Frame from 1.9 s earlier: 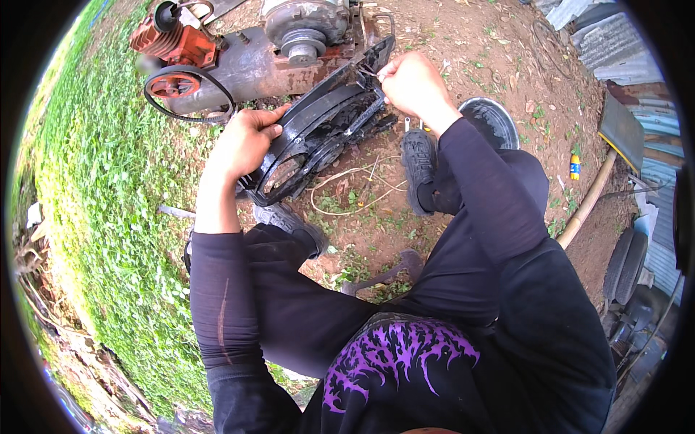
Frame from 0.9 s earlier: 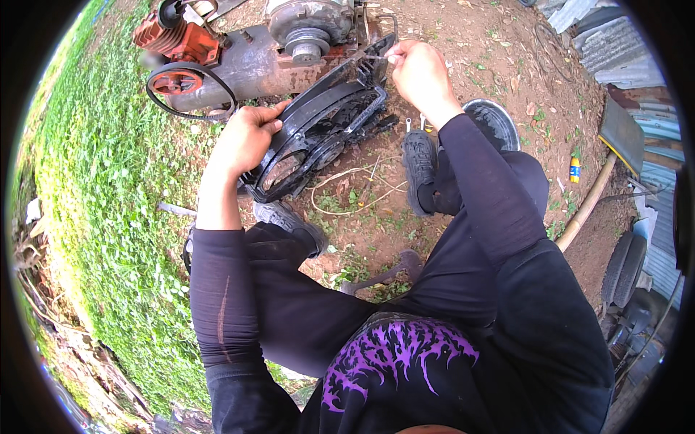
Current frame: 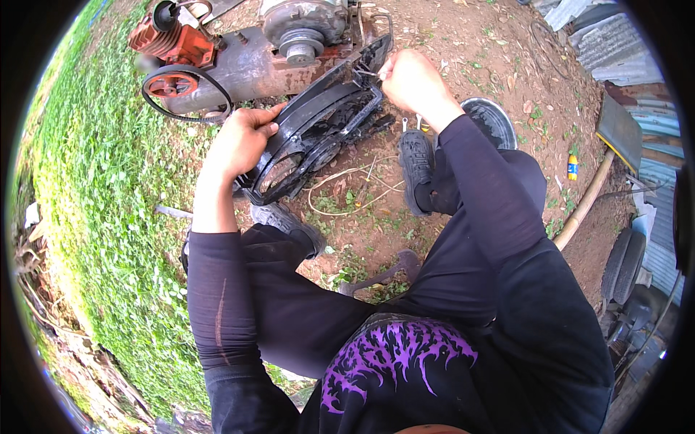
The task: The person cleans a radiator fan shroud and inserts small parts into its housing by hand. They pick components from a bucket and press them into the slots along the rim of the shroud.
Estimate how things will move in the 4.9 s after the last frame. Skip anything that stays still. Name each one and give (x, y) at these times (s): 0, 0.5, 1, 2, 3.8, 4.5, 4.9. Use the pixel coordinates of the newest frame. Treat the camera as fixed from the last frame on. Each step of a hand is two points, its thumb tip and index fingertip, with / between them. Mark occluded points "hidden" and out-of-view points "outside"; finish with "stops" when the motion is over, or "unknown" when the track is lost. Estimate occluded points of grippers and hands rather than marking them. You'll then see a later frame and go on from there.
black plastic radiator fan shroud: (316, 127) (314, 127) (314, 128) (313, 129) (319, 111) (300, 123) (308, 120)
small thin cleaning brush: (370, 74) (364, 87) (362, 88) (356, 92) (464, 150) (359, 35) (351, 51)
left hand: (273, 128)/(282, 107) (275, 129)/(282, 109) (277, 128)/(283, 108) (278, 128)/(286, 108) (257, 121)/(273, 93) (271, 116)/(283, 90) (272, 107)/(283, 88)
right hand: (388, 77)/(391, 75) (374, 97)/(380, 103) (361, 98)/(358, 107) (358, 79)/(353, 81) (470, 139)/(467, 135) (350, 38)/(346, 53) (359, 91)/(340, 66)

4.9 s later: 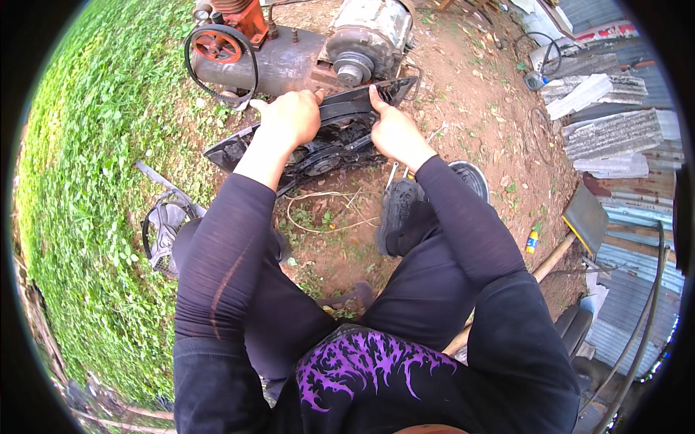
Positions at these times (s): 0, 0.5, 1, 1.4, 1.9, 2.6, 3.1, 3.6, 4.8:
small thin cleaning brush: (387, 88) (373, 102) (373, 101) (406, 91) (377, 115) (365, 104) (401, 98) (396, 94) (380, 110)
left hand: (306, 108)/(318, 96) (308, 116)/(319, 95) (303, 125)/(317, 94) (312, 129)/(317, 92) (302, 124)/(315, 92) (303, 124)/(312, 91) (305, 127)/(313, 92) (305, 127)/(311, 94) (298, 125)/(309, 90)
right hand: (381, 124)/(372, 96) (359, 119)/(357, 107) (366, 115)/(374, 92) (397, 101)/(393, 93) (380, 119)/(382, 124) (379, 111)/(379, 111) (406, 111)/(406, 107) (406, 101)/(404, 97) (380, 136)/(379, 143)

